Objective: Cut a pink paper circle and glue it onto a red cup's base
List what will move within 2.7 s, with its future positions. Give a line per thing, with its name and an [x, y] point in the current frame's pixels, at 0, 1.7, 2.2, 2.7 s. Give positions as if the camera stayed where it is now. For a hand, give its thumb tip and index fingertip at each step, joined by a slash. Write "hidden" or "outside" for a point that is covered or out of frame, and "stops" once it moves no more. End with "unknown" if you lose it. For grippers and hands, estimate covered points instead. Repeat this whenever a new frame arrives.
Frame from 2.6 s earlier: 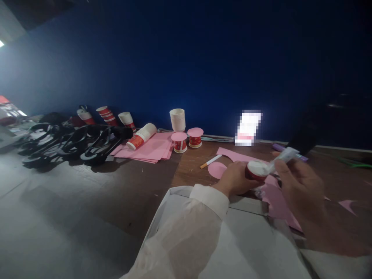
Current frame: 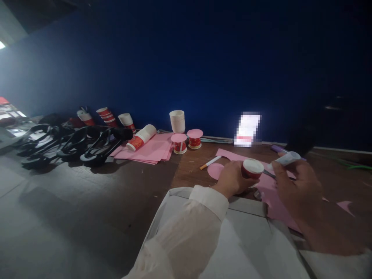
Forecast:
white glue tube: [286, 160] [305, 163] [307, 162] [309, 164]
small clear glue cap: [257, 194] [257, 194] [262, 184] [266, 174]
left hand: [261, 182]/[254, 173] [252, 191]/[247, 192] [267, 199]/[256, 196] [269, 178]/[263, 173]
right hand: [274, 163]/[276, 157] [291, 160]/[287, 166] [291, 159]/[289, 166] [291, 163]/[286, 162]

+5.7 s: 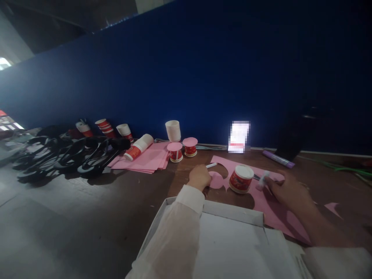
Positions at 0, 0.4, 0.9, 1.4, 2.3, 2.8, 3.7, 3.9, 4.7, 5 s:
pink paper circle: [216, 180] [216, 180] [217, 181] [220, 181] [215, 179] [226, 176] [251, 166] [251, 166] [250, 170] [250, 170]
left hand: [208, 177]/[206, 173] [209, 173]/[203, 171] [215, 171]/[211, 170] [220, 171]/[213, 172] [217, 170]/[215, 170] unknown

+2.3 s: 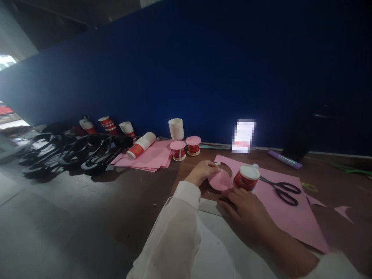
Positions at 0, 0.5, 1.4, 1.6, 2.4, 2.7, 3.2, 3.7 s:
pink paper circle: [220, 180] [229, 176] [249, 168] [249, 168] [248, 172] stops
right hand: [222, 200]/[221, 201] [277, 167]/[268, 170] [263, 168]/[263, 179] [262, 168]/[263, 179] [262, 170]/[267, 184] [259, 171]/[264, 182] [256, 172]/[261, 181] [256, 172]/[260, 180]

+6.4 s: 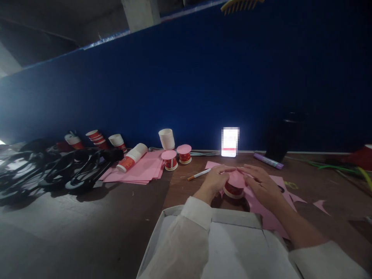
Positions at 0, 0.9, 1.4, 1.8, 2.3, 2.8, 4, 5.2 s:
left hand: [227, 177]/[236, 169] [228, 171]/[237, 170] [227, 171]/[235, 169] [231, 174]/[233, 168] [236, 178]/[233, 167] [235, 178]/[233, 168] [228, 175]/[233, 168] [232, 169]/[234, 169]
right hand: [245, 175]/[236, 170] [241, 172]/[236, 171] [240, 174]/[235, 170] [236, 177]/[235, 170] [234, 177]/[233, 170] [240, 177]/[236, 169] [246, 174]/[237, 171] [240, 167]/[237, 169]

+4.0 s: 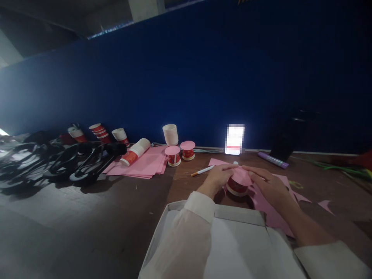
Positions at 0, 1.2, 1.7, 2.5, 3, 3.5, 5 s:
left hand: [233, 173]/[238, 166] [237, 167]/[238, 167] stops
right hand: [251, 172]/[241, 168] [245, 165]/[241, 167] [241, 166]/[240, 168] [237, 164]/[239, 166] [237, 164]/[238, 166] [236, 165]/[238, 167] [245, 169]/[246, 171]

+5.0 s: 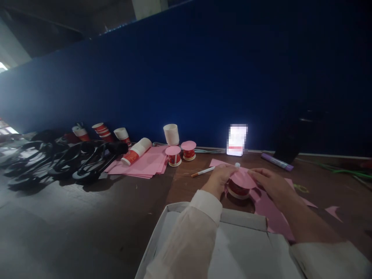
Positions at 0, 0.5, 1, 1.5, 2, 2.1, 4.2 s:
left hand: [239, 168]/[238, 168] [239, 169]/[238, 169] [242, 168]/[238, 169] [240, 169]/[238, 169] [239, 169]/[238, 170] [240, 169]/[238, 170] [243, 179]/[241, 172]
right hand: [247, 171]/[248, 173] [246, 176]/[248, 172] [245, 178]/[243, 172] [241, 179]/[239, 170] [236, 177]/[238, 170] stops

